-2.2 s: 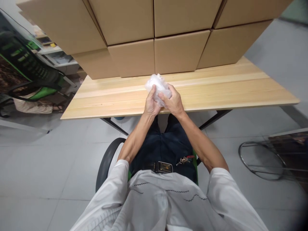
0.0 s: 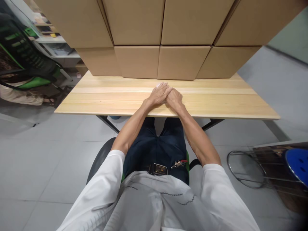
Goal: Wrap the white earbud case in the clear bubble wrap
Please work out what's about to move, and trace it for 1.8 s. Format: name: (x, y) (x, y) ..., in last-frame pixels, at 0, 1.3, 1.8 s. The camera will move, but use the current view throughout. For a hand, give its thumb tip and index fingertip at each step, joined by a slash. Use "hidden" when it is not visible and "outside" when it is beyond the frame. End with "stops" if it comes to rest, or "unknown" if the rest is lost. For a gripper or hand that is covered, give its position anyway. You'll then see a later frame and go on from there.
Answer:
left hand: (172, 90)/(173, 89) (167, 94)/(170, 95) (164, 93)/(166, 94)

